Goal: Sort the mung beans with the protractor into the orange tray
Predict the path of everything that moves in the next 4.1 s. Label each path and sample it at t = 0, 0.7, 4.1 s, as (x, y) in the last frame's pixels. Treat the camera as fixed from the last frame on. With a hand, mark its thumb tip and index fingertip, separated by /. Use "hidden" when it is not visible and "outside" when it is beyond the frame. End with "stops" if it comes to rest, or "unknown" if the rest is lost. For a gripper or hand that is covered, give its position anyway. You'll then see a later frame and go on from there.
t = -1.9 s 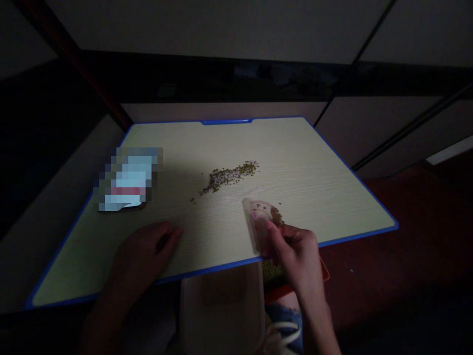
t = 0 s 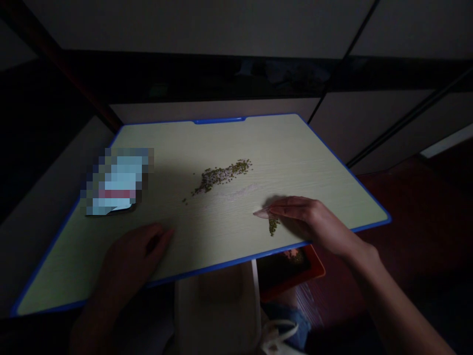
clear plastic protractor: (268, 211) (280, 235) (293, 225)
small bunch of green mung beans: (273, 225) (275, 236) hidden
orange tray: (288, 270) (288, 270) (313, 275)
left hand: (171, 233)/(161, 247) (170, 233)/(162, 245) (299, 291)/(300, 285)
right hand: (283, 216)/(259, 212) (289, 243)/(270, 242) (299, 223)/(282, 214)

